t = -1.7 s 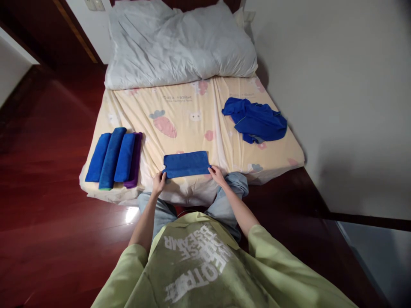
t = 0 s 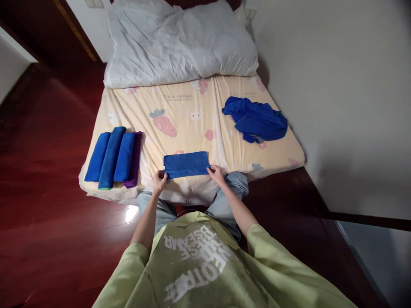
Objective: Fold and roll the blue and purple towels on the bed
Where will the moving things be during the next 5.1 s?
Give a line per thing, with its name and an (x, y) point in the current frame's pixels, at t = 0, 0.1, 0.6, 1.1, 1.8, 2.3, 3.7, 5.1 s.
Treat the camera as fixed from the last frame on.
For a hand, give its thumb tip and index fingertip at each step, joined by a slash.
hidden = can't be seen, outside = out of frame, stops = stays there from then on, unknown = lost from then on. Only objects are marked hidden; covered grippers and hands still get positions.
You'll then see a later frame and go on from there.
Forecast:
small teal-blue towel: (187, 164) (187, 164) (187, 164) (186, 164) (187, 164) (186, 165) (186, 170) (134, 178)
left hand: (167, 173)/(165, 173) (167, 172)/(164, 173) (166, 173)/(164, 172) (167, 175)/(169, 172) (167, 175)/(168, 170) (166, 172)/(166, 172) (165, 169)/(163, 171) (129, 201)/(133, 193)
right hand: (207, 167)/(211, 171) (207, 167)/(211, 171) (208, 169)/(211, 168) (208, 170)/(205, 170) (208, 172)/(205, 168) (209, 168)/(208, 167) (206, 164)/(209, 167) (163, 151)/(156, 153)

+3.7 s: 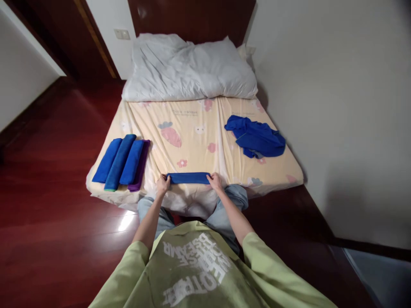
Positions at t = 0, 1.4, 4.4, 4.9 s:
small teal-blue towel: (189, 178) (144, 179) (122, 163) (122, 163)
blue towel with green trim: (259, 138) (259, 138) (294, 111) (278, 135)
left hand: (169, 176)/(167, 178) (133, 203)/(137, 195) unknown
right hand: (208, 174)/(211, 178) (169, 159)/(163, 160) (331, 74)/(338, 68) (294, 113)/(319, 90)

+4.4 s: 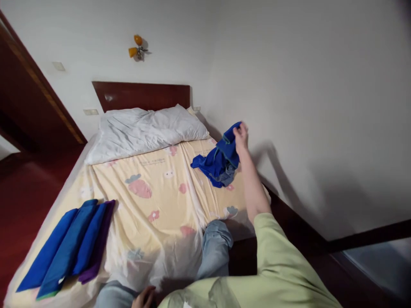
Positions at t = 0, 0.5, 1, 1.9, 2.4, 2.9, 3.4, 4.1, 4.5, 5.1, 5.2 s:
blue towel with green trim: (227, 149) (202, 179) (187, 233) (182, 236) (184, 236) (176, 239) (180, 238) (173, 242) (156, 257) (139, 249) (138, 251)
right hand: (234, 126)/(237, 122) (214, 157)/(222, 141) (173, 243)/(178, 227) (173, 259)/(167, 255) (161, 269)/(162, 266) (180, 261)/(176, 259) (159, 272)/(161, 270) (203, 235)/(200, 226) (217, 218)/(216, 216) (226, 191)/(222, 189) (228, 188)/(225, 186)

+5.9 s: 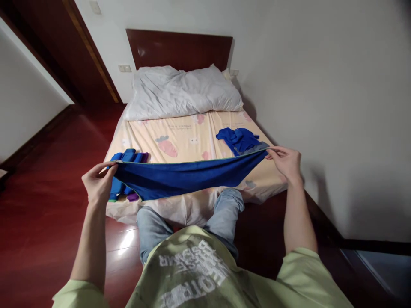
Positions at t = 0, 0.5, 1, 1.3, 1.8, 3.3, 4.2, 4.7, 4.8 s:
blue towel with green trim: (189, 177) (193, 170) (198, 166) (194, 156) (196, 150) (195, 175) stops
left hand: (118, 164)/(113, 162) (116, 157)/(115, 155) (133, 139)/(131, 141) (141, 122)/(139, 125) (143, 159)/(143, 160) (155, 201)/(154, 204) (156, 214)/(158, 214) (156, 163)/(159, 164) (157, 158)/(159, 159)
right hand: (266, 149)/(266, 149) (271, 150)/(271, 151) (266, 138)/(268, 140) (251, 124)/(253, 126) (254, 152)/(255, 150) (243, 187)/(244, 185) (244, 187)/(243, 186) (231, 156)/(230, 154) (228, 154)/(227, 152)

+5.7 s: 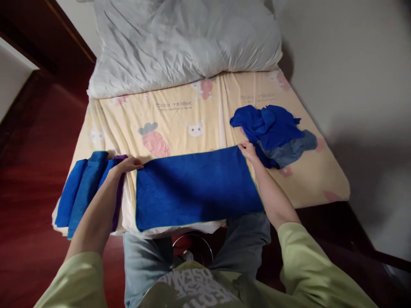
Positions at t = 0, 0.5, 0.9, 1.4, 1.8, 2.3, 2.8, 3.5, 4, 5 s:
blue towel with green trim: (196, 187) (195, 182) (192, 175) stops
left hand: (144, 166)/(140, 168) (139, 153)/(138, 151) (139, 145)/(137, 141) (157, 203)/(153, 191) (149, 205)/(149, 195) (150, 206)/(149, 196) (154, 206)/(150, 195) (154, 207)/(151, 196) (155, 206)/(151, 195) (164, 247)/(165, 233)

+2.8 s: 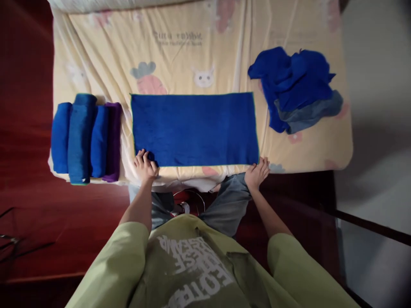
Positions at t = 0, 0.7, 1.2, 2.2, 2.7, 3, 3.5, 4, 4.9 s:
left hand: (153, 162)/(148, 152) (153, 163)/(149, 152) (153, 161)/(149, 151) (164, 196)/(165, 185) (168, 227)/(174, 222) (172, 220)/(178, 217) (188, 162)/(192, 160) (193, 100)/(192, 100) (194, 94)/(192, 99)
right hand: (255, 165)/(260, 157) (253, 165)/(259, 157) (255, 165)/(260, 157) (229, 173)/(231, 167) (197, 169)/(198, 171) (195, 162)/(194, 160) stops

